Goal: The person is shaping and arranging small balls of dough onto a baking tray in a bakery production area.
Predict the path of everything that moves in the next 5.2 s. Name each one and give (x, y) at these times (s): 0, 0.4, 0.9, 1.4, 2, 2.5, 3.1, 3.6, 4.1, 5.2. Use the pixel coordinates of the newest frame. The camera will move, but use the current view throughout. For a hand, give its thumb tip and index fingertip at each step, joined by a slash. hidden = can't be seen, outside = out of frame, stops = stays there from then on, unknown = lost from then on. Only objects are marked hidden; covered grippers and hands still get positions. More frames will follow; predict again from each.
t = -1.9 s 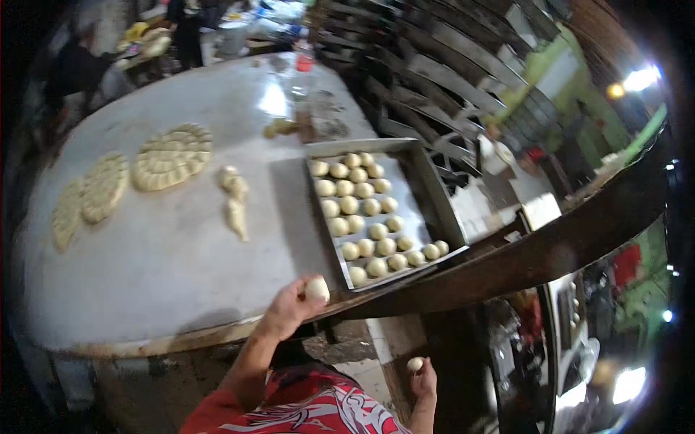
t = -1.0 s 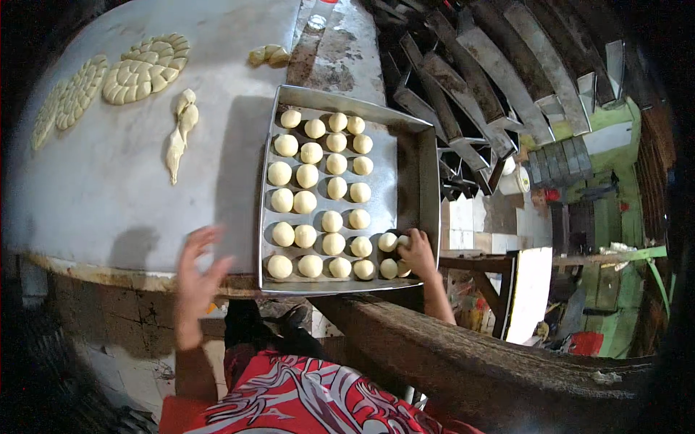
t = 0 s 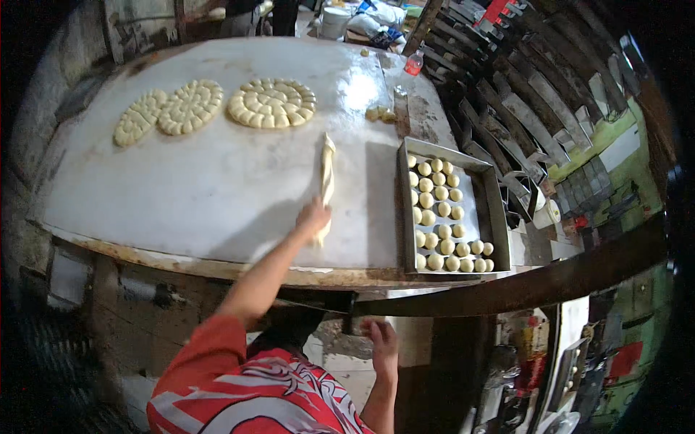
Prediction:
twisted dough strip: (326, 184) (304, 205) hidden hidden hidden hidden hidden hidden hidden hidden
dough ball: hidden hidden hidden (395, 208) (267, 226) (276, 211) hidden hidden hidden hidden
dough ball: hidden hidden (205, 258) (183, 253) hidden hidden hidden hidden hidden hidden
left hand: (328, 208)/(318, 203) (283, 263)/(277, 259) (217, 248)/(224, 259) (185, 249)/(194, 248) (226, 227)/(212, 219) (233, 208)/(228, 206) (209, 220)/(206, 215) (193, 209)/(188, 210) (212, 195)/(209, 195) (187, 214)/(179, 213)
right hand: (375, 324)/(368, 323) (303, 207)/(319, 208) (294, 151)/(295, 157) (412, 206)/(412, 205) (263, 218)/(267, 213) (275, 207)/(277, 208) (280, 241)/(283, 235) (298, 224)/(301, 226) (294, 222)/(296, 221) (470, 233)/(474, 234)

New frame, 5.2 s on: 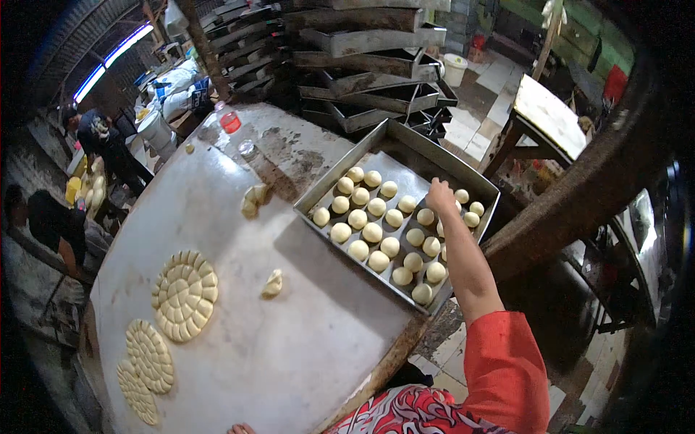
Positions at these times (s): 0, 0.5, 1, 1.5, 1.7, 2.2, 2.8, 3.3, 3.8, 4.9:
dough ball: hidden (412, 190) (444, 184) stops
dough piece: (273, 284) (273, 284) (273, 284) (279, 287) (271, 323) (259, 407) (270, 430) hidden hidden (250, 424)
dough ball: hidden hidden hidden hidden hidden (284, 182) (331, 360) hidden hidden hidden
left hand: (246, 423)/(240, 426) (414, 206)/(409, 190) (363, 188)/(361, 175) (280, 400)/(275, 394) (273, 370)/(263, 364) (271, 401)/(258, 401) (271, 418)/(267, 423) (261, 414)/(256, 416) (245, 394)/(242, 396) (258, 411)/(252, 412)
right hand: (430, 194)/(434, 188) (410, 331)/(403, 306) (387, 337)/(376, 325) (277, 274)/(284, 267) (235, 321)/(240, 320) (257, 218)/(253, 198) (313, 361)/(311, 352) (319, 347)/(319, 341) (306, 352)/(306, 349) (336, 342)/(336, 339)

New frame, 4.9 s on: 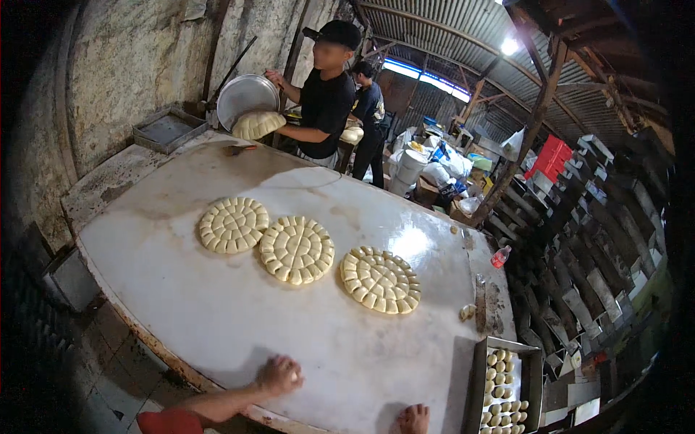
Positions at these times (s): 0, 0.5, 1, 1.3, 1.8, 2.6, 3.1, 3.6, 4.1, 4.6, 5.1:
dough piece: (294, 375) hidden hidden hidden hidden (529, 388) stops
dough lump: (467, 312) (467, 312) (467, 312) (467, 312) (467, 312) (467, 312) (467, 312) (470, 322) (442, 359) (398, 405) hidden
left hand: (304, 378)/(298, 371) (312, 365)/(305, 357) (322, 365)/(315, 363) (301, 371)/(295, 370) (308, 388)/(299, 387) (524, 394)/(531, 382) (446, 365)/(445, 357) (330, 393)/(330, 389) (398, 403)/(389, 403) (295, 390)/(284, 386) (293, 363)/(289, 358)
right hand: (395, 412)/(399, 410) (402, 396)/(405, 399) (393, 396)/(397, 395) (408, 402)/(411, 403) (470, 404)/(471, 395) (508, 420)/(507, 413) (486, 362)/(481, 362) (450, 306)/(451, 302) (408, 384)/(405, 390) (407, 385)/(409, 385) (419, 397)/(424, 395)

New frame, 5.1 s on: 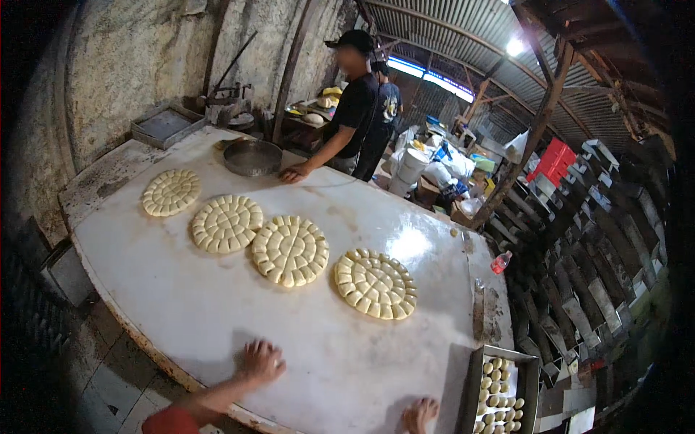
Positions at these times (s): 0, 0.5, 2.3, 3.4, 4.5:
dough ball: hidden hidden hidden (407, 302) (417, 414)
left hand: (286, 366)/(281, 360) (305, 357)/(301, 352) (504, 386)/(507, 381) (296, 404)/(282, 383) (323, 428)/(312, 425)
right hand: (413, 403)/(419, 402) (395, 396)/(400, 396) (515, 407)/(522, 403) (402, 299)/(409, 304) (431, 412)/(427, 410)

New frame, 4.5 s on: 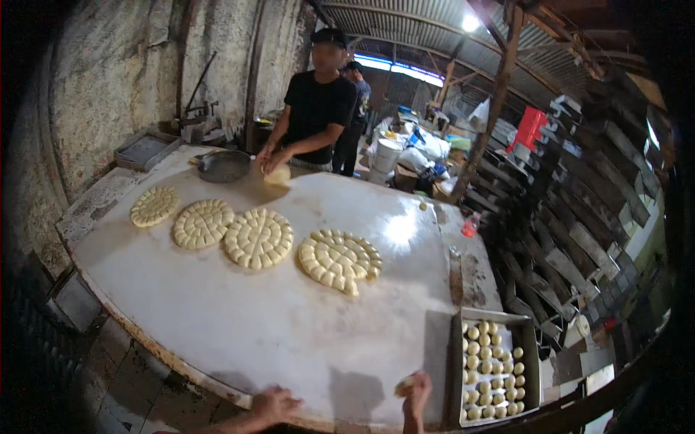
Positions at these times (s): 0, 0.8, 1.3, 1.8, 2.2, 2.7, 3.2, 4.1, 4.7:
dough ball: (404, 387) hidden hidden hidden hidden hidden (513, 342) stops
left hand: (301, 402)/(292, 400) (319, 365)/(314, 357) (298, 357)/(296, 356) (294, 332)/(291, 330) (283, 384)/(277, 379) (511, 345)/(519, 336) (365, 341)/(365, 332) (313, 383)/(304, 368) (279, 383)/(272, 382)
right hand: (413, 382)/(411, 381) (334, 380)/(342, 374) (352, 398)/(357, 391) (352, 391)/(359, 384) (490, 349)/(493, 345) (490, 382)/(499, 372) (410, 378)/(406, 376) (338, 360)/(342, 363) (387, 384)/(394, 382)

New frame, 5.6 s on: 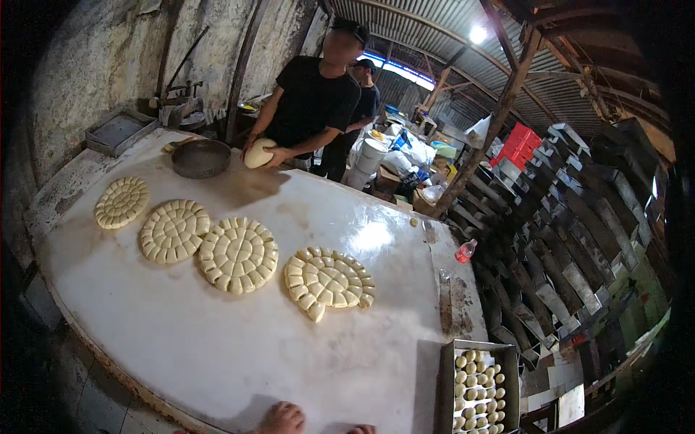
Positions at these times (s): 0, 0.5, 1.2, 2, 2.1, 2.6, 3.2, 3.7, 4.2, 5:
dough ball: hidden hidden hidden (351, 415) (420, 378) (498, 358) hidden hidden hidden hidden
dough piece: hidden hidden hidden hidden hidden hidden (364, 328) (306, 345) (382, 424) hidden
left hand: (302, 418)/(300, 413) (275, 407)/(269, 406) (279, 406)/(275, 404) (353, 404)/(352, 403) (425, 380)/(424, 374) (488, 354)/(491, 344) (245, 390)/(232, 368) (250, 385)/(236, 367) outside (278, 364)/(269, 357)
right hand: (354, 431)/(356, 429) (374, 422)/(376, 417) (365, 413)/(366, 415) (481, 354)/(485, 351) (487, 358)/(492, 355) (485, 413)/(491, 404) (353, 326)/(356, 329) (303, 343)/(306, 345) (375, 422)/(380, 424) (341, 393)/(347, 392)

